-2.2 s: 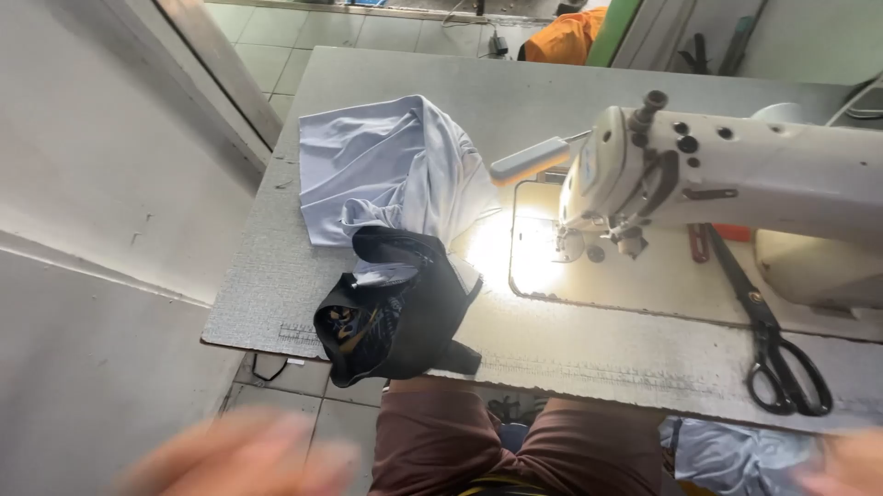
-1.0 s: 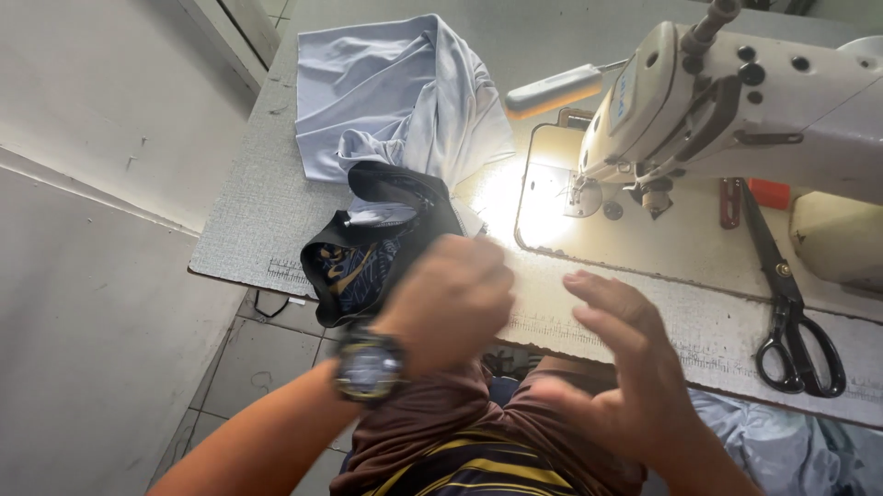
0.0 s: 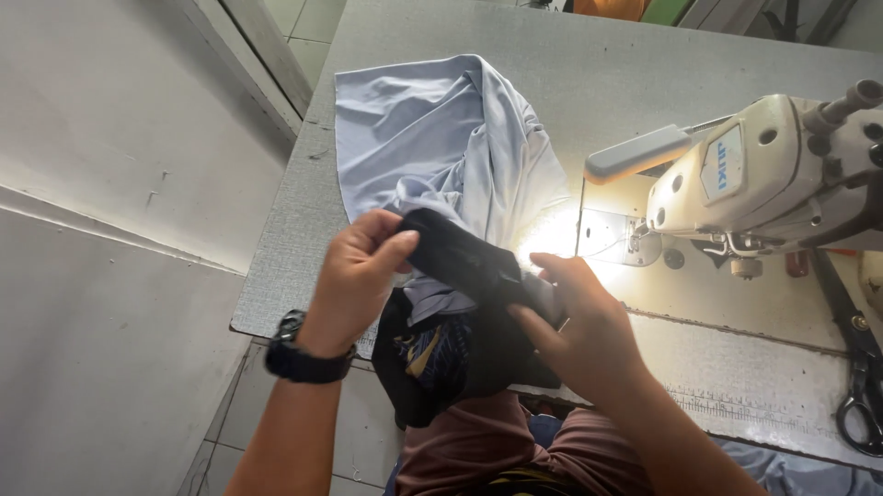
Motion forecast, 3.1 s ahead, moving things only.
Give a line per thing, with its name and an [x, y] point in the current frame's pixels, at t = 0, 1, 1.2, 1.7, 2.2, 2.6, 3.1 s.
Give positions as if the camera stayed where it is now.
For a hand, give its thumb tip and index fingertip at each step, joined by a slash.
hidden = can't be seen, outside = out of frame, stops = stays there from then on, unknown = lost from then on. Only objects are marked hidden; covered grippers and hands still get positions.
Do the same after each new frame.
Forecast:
light blue shirt with black patterned collar: [448, 227] [492, 243] [486, 245] [522, 245] [523, 246] [526, 248] [511, 241]
left hand: [414, 240]/[419, 241] [557, 356]/[542, 353] [538, 361]/[533, 358] [558, 360]/[560, 352] [553, 360]/[575, 335] [552, 351]/[562, 346] [568, 330]/[575, 325]
right hand: [519, 309]/[532, 259] [584, 357]/[581, 331] [614, 333]/[603, 347] [691, 336]/[708, 328] [704, 313]/[677, 313] [667, 322]/[681, 336] [859, 407]/[876, 362]

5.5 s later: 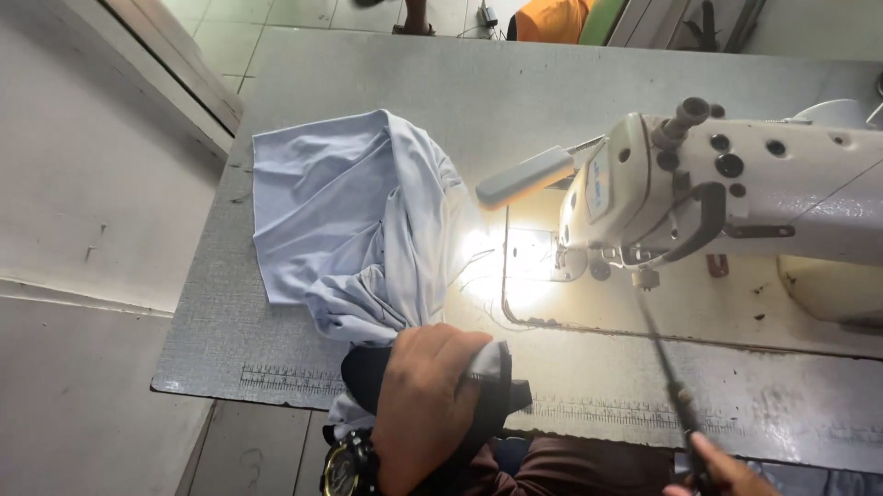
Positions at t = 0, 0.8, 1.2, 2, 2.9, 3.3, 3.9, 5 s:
light blue shirt with black patterned collar: [379, 276] [373, 300] [378, 295] [380, 297] [378, 322] [385, 314] [384, 316] [399, 319]
left hand: [475, 363]/[486, 340] [504, 417]/[493, 409] [497, 415]/[501, 393] [485, 406]/[489, 399] [491, 454]/[484, 456] [488, 387]/[490, 383] [494, 393]/[500, 398] [513, 417]/[516, 408]

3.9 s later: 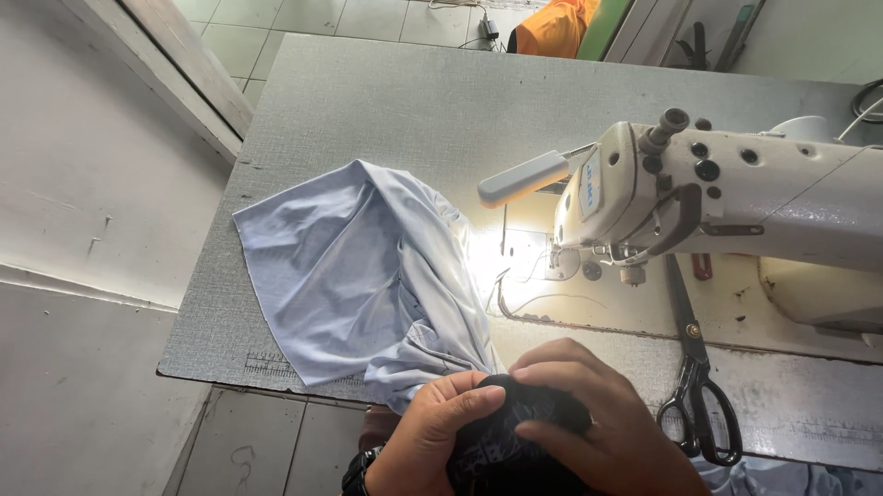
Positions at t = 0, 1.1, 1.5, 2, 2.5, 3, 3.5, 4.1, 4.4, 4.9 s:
light blue shirt with black patterned collar: [400, 314] [414, 318] [414, 318] [414, 315] [408, 317] [410, 322] [415, 324] [419, 296] [409, 310] [416, 314]
left hand: [504, 392]/[509, 397] [522, 414]/[524, 406] [503, 401]/[518, 383] [496, 376]/[493, 375] [529, 395]/[533, 380] [530, 399]/[526, 402] [539, 414]/[534, 411] [452, 344]/[447, 364] [549, 365]/[539, 343] [556, 381]/[548, 390]
right hand: [525, 417]/[522, 381] [548, 367]/[543, 368] [542, 356]/[538, 355] [545, 368]/[545, 366] [556, 385]/[541, 380] [554, 385]/[552, 389] [576, 387]/[577, 398] [570, 347]/[566, 364] [562, 342]/[557, 366] [563, 349]/[563, 368]

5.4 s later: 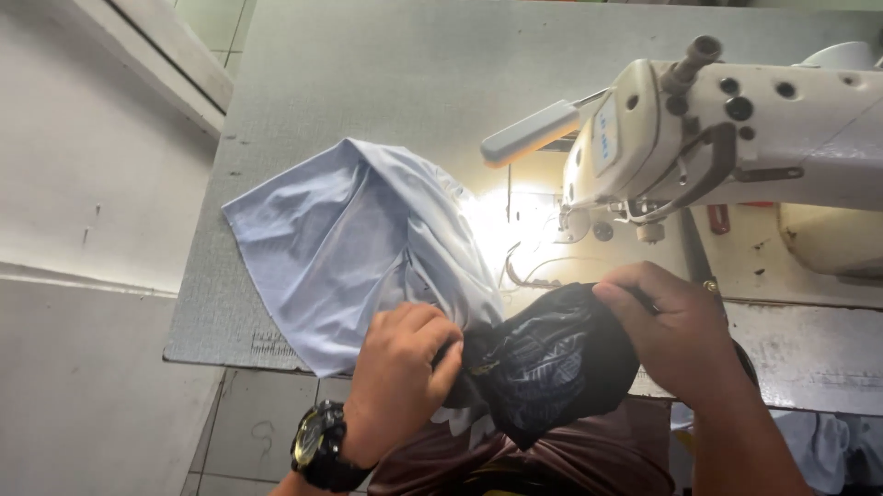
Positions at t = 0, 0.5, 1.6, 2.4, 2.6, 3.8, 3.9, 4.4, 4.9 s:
left hand: [459, 348]/[456, 351] [431, 384]/[446, 342] [405, 347]/[409, 324] [468, 355]/[472, 323] [476, 360]/[485, 325] [510, 414]/[509, 394] [514, 427]/[520, 403] [494, 364]/[493, 362] [493, 378]/[482, 339]
right hand: [608, 295]/[603, 296] [516, 330]/[513, 330] [470, 336]/[472, 341] [503, 391]/[509, 386] [513, 395]/[518, 393] [541, 350]/[539, 353] [533, 352]/[531, 360] [522, 330]/[528, 339] [533, 304]/[535, 329]

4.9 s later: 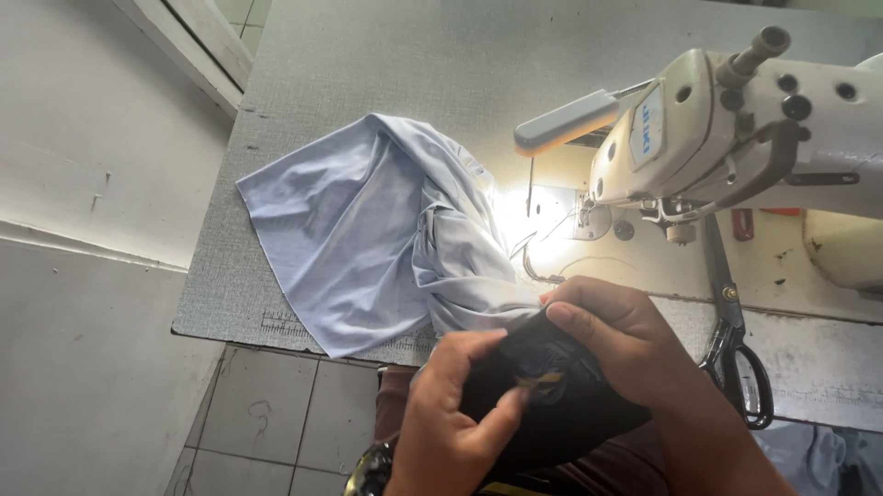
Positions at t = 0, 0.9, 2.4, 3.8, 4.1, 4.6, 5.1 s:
light blue shirt with black patterned collar: [425, 276] [418, 273] [428, 290] [399, 332] [411, 338] [452, 299] [468, 277]
left hand: [511, 379]/[502, 339] [507, 395]/[507, 380] [446, 324]/[443, 321] [165, 294]/[164, 310] [233, 333]/[248, 327] [446, 311]/[451, 259] [632, 319]/[611, 336]
right hand: [554, 306]/[554, 332] [537, 373]/[531, 380] [551, 332]/[534, 329] [609, 338]/[590, 345] [616, 358]/[591, 347] [644, 338]/[611, 326] [658, 320]/[623, 310]

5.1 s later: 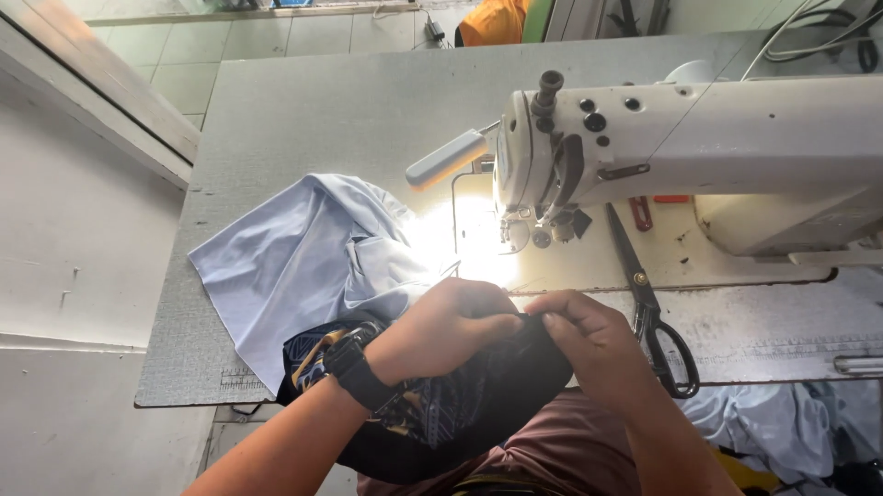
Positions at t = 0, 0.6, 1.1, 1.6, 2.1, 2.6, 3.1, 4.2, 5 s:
light blue shirt with black patterned collar: [379, 310] [377, 326] [321, 329] [322, 318] [325, 304] [352, 280] [352, 275] [372, 242] [392, 216]
left hand: [516, 321]/[505, 340] [384, 367]/[395, 359] [309, 306]/[313, 259] [464, 373]/[458, 376] [449, 329]/[451, 337] [477, 303]/[457, 295] [472, 298]/[449, 269] [484, 304]/[461, 258] [502, 267]/[490, 207]
right hand: [553, 319]/[526, 316] [530, 345]/[530, 344] [440, 331]/[436, 341] [483, 367]/[481, 379] [473, 335]/[469, 346] [518, 342]/[500, 324] [503, 338]/[495, 326] [486, 356]/[485, 334] [497, 312]/[498, 291]

